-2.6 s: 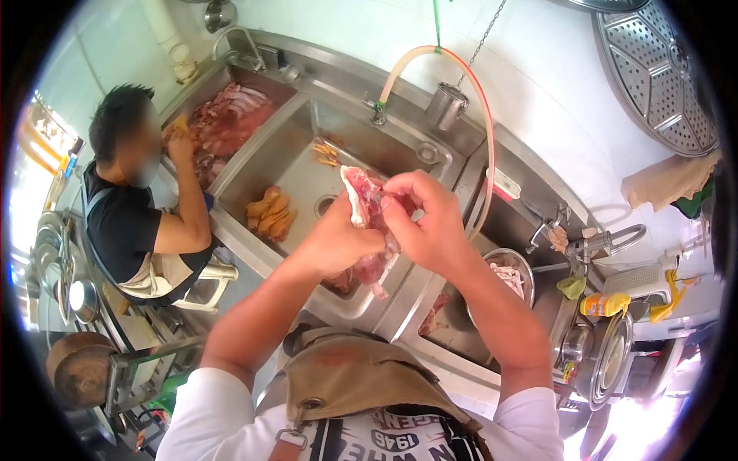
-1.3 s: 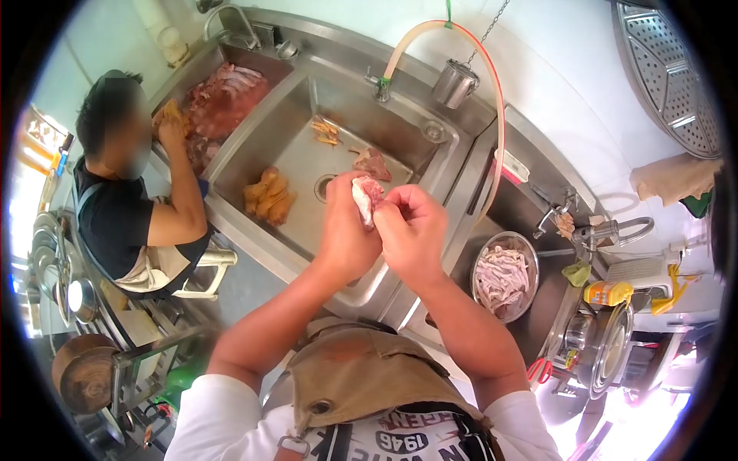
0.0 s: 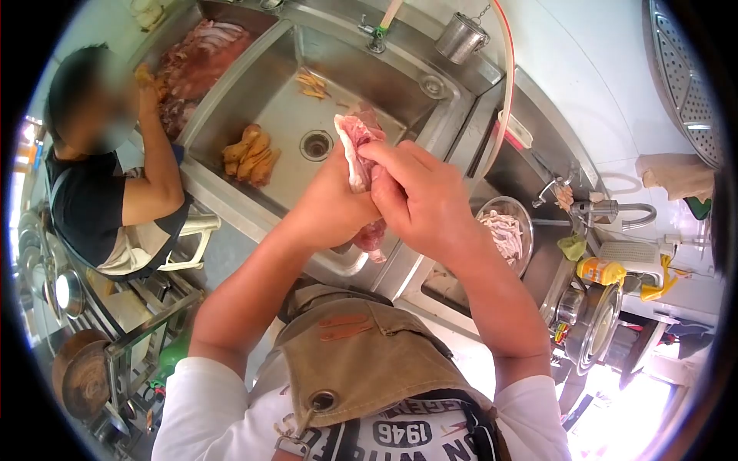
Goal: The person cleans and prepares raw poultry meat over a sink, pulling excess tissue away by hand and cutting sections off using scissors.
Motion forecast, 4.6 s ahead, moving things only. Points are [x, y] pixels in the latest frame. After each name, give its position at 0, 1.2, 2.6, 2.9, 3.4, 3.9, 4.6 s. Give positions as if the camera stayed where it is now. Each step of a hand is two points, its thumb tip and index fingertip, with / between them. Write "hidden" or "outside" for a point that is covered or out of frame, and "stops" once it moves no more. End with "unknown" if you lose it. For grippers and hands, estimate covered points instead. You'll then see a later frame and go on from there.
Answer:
raw poultry leg: [362, 179] [375, 186] [379, 201] [383, 206] [387, 219] [382, 219] [388, 202]
left hand: [400, 194]/[389, 148] [398, 204]/[404, 148] [376, 206]/[404, 152] [382, 207]/[402, 152] [386, 221]/[408, 168] [383, 217]/[402, 169] [392, 211]/[403, 159]
right hand: [380, 176]/[372, 156] [389, 149]/[386, 139] [393, 191]/[382, 176] [402, 199]/[393, 173] [423, 204]/[402, 180] [396, 203]/[401, 190] [406, 191]/[408, 172]

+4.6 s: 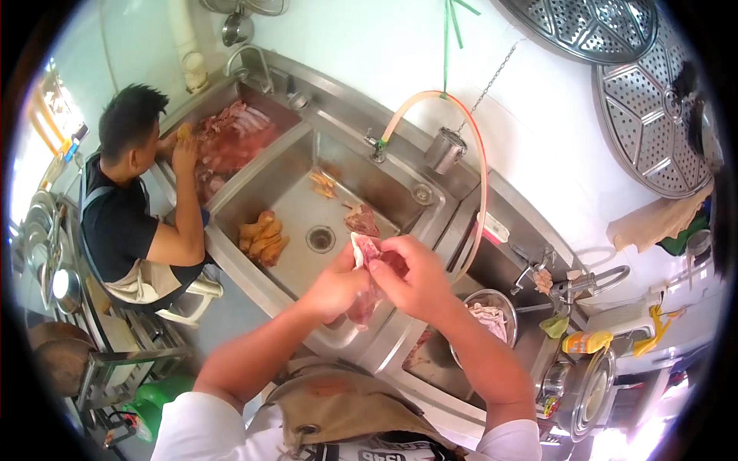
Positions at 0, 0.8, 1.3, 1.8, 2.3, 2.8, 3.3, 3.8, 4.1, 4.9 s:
raw poultry leg: [369, 272] [352, 249] [361, 253] [369, 249] [382, 258] [379, 251] [380, 231] [390, 241] [384, 247] [378, 250]
left hand: [371, 279]/[382, 246] [380, 269]/[375, 239] [362, 268]/[376, 244] [372, 268]/[376, 248] [392, 267]/[390, 246] [387, 257]/[382, 238] [374, 256]/[373, 226] [392, 259]/[393, 236] [377, 254]/[383, 232] [379, 260]/[379, 235]
right hand: [379, 264]/[382, 253] [357, 231]/[365, 228] [371, 228]/[371, 224] [380, 228]/[390, 233] [395, 241]/[403, 247] [395, 235]/[400, 243] [392, 236]/[389, 254] [405, 234]/[403, 244] [403, 240]/[401, 236] [392, 246]/[394, 252]

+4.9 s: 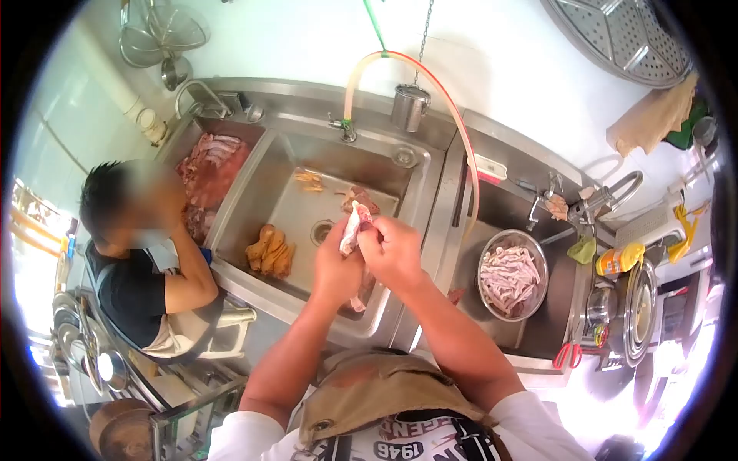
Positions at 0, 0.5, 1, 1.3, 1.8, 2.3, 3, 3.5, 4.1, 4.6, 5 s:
raw poultry leg: [356, 236] [354, 241] [350, 243] [346, 247] [340, 234] [332, 245] [316, 250] [315, 242] [276, 243] [270, 243] [287, 231]
left hand: [362, 246]/[356, 220] [358, 253]/[365, 228] [352, 250]/[360, 226] [347, 251]/[359, 233] [353, 243]/[356, 233] [338, 260]/[338, 237] [315, 255]/[322, 239] [306, 248]/[320, 232] [273, 247]/[278, 236] [266, 252]/[271, 235] [293, 247]/[299, 224]
right hand: [367, 229]/[371, 234] [371, 231]/[381, 238] [367, 229]/[373, 232] [364, 221]/[367, 218] [356, 232]/[352, 217] [339, 239]/[343, 241] [331, 243]/[334, 239] [354, 230]/[347, 226] [323, 202]/[326, 199] [296, 206]/[294, 200] [303, 227]/[297, 211]

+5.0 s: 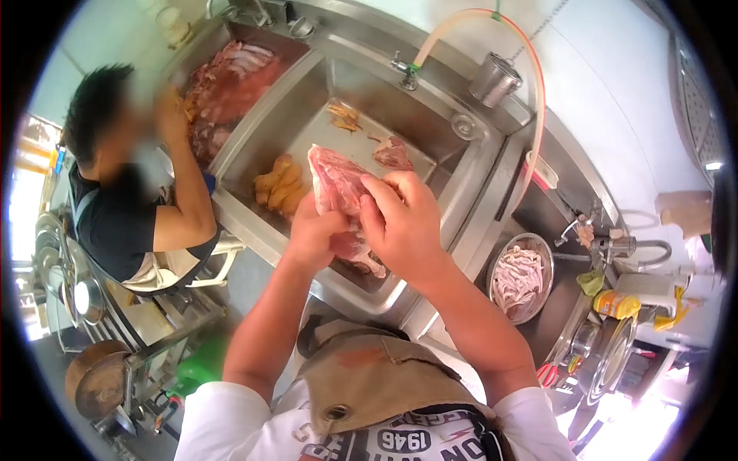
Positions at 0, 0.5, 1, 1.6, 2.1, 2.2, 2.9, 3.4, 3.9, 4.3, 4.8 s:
raw poultry leg: [343, 198] [401, 239] [431, 257] [431, 250] [432, 257] [434, 255] [432, 257] [434, 259] [429, 251] [437, 255] [441, 257]
left hand: [343, 219]/[356, 188] [403, 266]/[417, 232] [422, 274]/[432, 231] [417, 273]/[430, 232] [420, 278]/[434, 240] [422, 280]/[436, 243] [421, 278]/[436, 238] [425, 277]/[439, 247] [422, 268]/[431, 233] [431, 275]/[447, 235] [433, 278]/[444, 241]
right hand: [369, 202]/[368, 180] [422, 259]/[431, 234] [465, 282]/[478, 257] [454, 287]/[462, 258] [467, 280]/[475, 249] [466, 278]/[476, 248] [465, 283]/[473, 255] [462, 276]/[465, 245] [454, 281]/[458, 261] [473, 274]/[480, 253] [461, 278]/[473, 265]

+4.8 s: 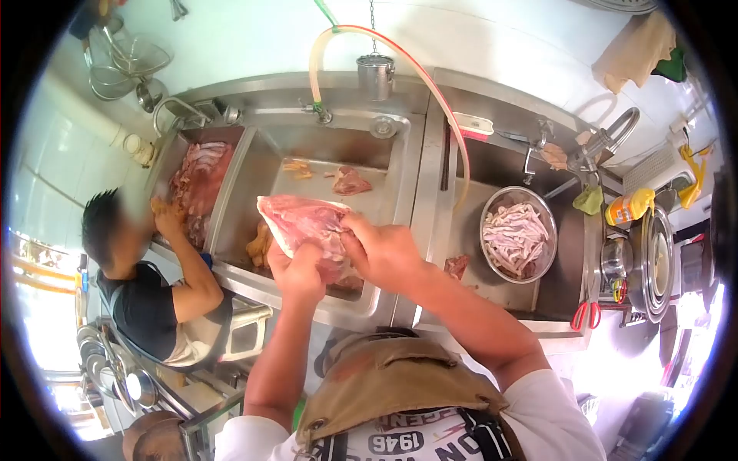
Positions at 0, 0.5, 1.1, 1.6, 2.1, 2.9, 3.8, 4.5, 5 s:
raw poultry leg: [314, 228] [316, 216] [346, 222] [329, 220] [318, 224] [318, 219] [313, 221] [266, 248] [259, 229]
left hand: [312, 246]/[313, 216] [321, 234]/[321, 224] [358, 235]/[358, 230] [327, 235]/[335, 224] [335, 240]/[326, 221] [327, 226]/[319, 209] [319, 214]/[315, 215] [267, 246]/[270, 244] [266, 236]/[271, 225]
right hand: [347, 240]/[348, 225] [353, 242]/[362, 210] [363, 234]/[368, 233] [351, 236]/[354, 241] [341, 240]/[345, 233] [331, 228]/[341, 236] [319, 208]/[328, 224] [295, 199]/[301, 199] [267, 222]/[269, 217]

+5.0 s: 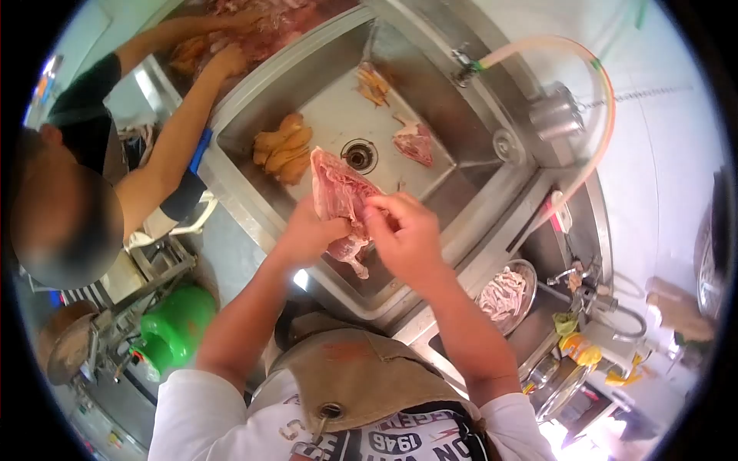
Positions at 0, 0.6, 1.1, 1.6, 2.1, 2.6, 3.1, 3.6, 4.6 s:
raw poultry leg: [344, 202] [407, 300] [437, 352] [445, 354] [450, 347] [451, 353] [445, 338] [442, 336] [441, 317]
left hand: [351, 222]/[359, 201] [422, 315]/[431, 293] [444, 348]/[455, 329] [453, 358]/[466, 339] [452, 356]/[463, 340] [464, 356]/[471, 335] [440, 340]/[448, 308] [445, 342]/[447, 302] [434, 312]/[444, 296]
right hand: [372, 212]/[373, 200] [426, 307]/[416, 283] [459, 370]/[452, 361] [458, 366]/[462, 347] [434, 369]/[449, 361] [456, 361]/[471, 358] [470, 344]/[474, 331] [463, 346]/[470, 345] [476, 317]/[482, 313]

